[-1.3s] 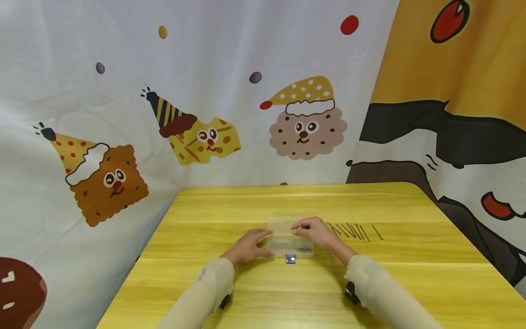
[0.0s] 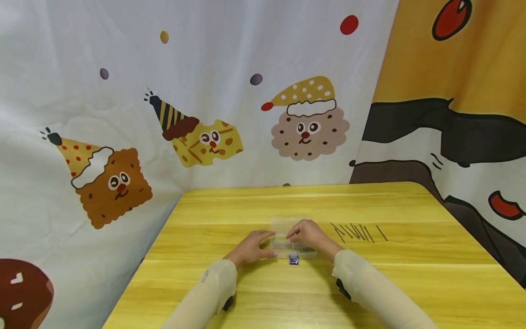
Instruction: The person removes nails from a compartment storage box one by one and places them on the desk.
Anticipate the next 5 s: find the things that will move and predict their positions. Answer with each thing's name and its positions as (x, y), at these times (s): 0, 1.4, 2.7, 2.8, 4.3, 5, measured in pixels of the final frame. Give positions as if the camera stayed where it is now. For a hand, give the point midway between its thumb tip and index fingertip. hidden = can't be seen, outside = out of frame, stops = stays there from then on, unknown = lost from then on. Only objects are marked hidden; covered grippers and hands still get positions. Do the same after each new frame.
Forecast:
long dark metal nail: (284, 243) (284, 243) (286, 242) (288, 237) (350, 233) hidden
right hand: (288, 241) (290, 245) (291, 243) (292, 241) (360, 245) (348, 230)

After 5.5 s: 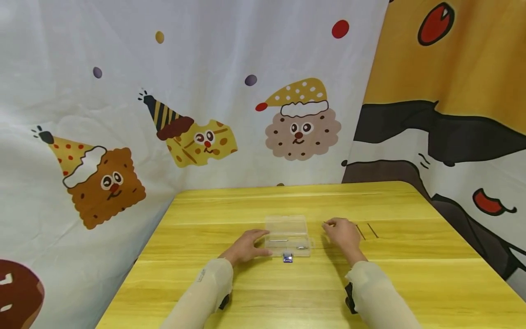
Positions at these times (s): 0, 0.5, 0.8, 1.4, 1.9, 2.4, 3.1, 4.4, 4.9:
long dark metal nail: (279, 240) (279, 240) (279, 240) (279, 240) (279, 240) (279, 240) (279, 240) (309, 215) (339, 225)
right hand: (326, 226) (315, 226) (307, 227) (294, 233) (289, 237) (289, 240) (287, 242) (313, 218) (345, 236)

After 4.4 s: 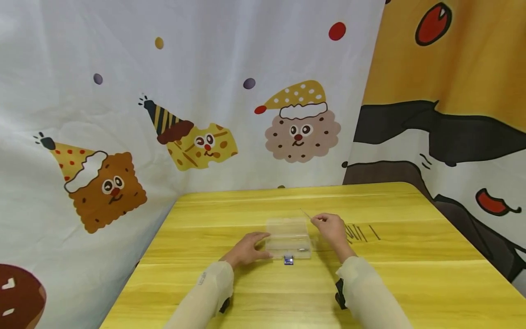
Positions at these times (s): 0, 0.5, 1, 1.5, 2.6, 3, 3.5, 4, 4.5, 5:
long dark metal nail: (309, 217) (340, 227) (338, 231) (339, 230) (339, 230) (339, 230) (339, 230) (339, 230) (339, 230) hidden
small silver nail: (301, 249) (301, 249) (301, 249) (301, 249) (301, 249) (301, 249) (301, 249) (300, 249) (300, 246) (311, 231)
right hand: (314, 220) (346, 237) (346, 240) (339, 234) (308, 237) (306, 247) (304, 252) (302, 253) (302, 252) (314, 234)

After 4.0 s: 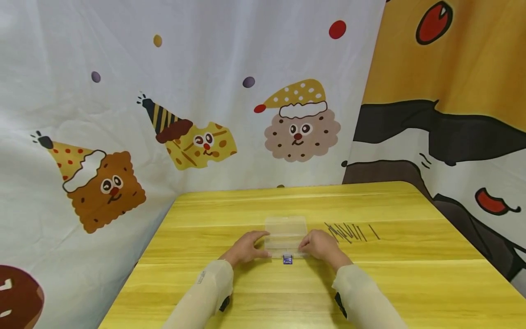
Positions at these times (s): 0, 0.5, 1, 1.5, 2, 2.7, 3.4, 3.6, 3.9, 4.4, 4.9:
small silver nail: (300, 249) (300, 245) (310, 231) (319, 250) stops
small silver nail: hidden hidden (299, 250) (299, 250) (299, 250) (299, 250) (299, 250) (297, 249) (297, 248) (297, 245) (315, 240)
right hand: (302, 252) (301, 251) (313, 234) (323, 249) (322, 252) (307, 244) (298, 251) (298, 253) (297, 254) (297, 250) (321, 243)

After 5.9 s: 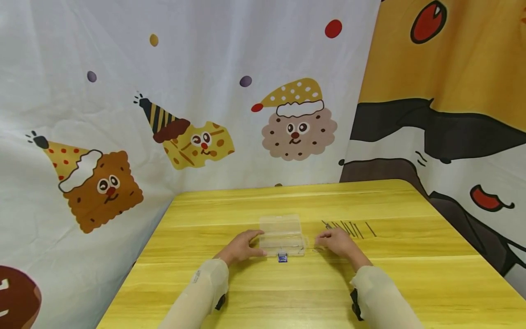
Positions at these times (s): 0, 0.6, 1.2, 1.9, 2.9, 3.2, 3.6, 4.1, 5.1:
small silver nail: (298, 248) (298, 248) (298, 248) (295, 249) (318, 240) (318, 248) stops
right hand: (318, 242) (299, 245) (298, 250) (297, 252) (320, 242) (323, 249) (313, 242) (304, 244) (302, 251)

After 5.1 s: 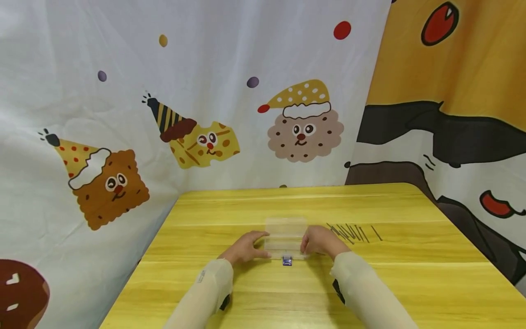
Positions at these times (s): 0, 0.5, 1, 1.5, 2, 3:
small silver nail: (302, 252) (303, 250) (301, 250) (301, 248) (304, 231) (327, 242)
right hand: (306, 253) (306, 253) (302, 254) (302, 253) (305, 234) (334, 244)

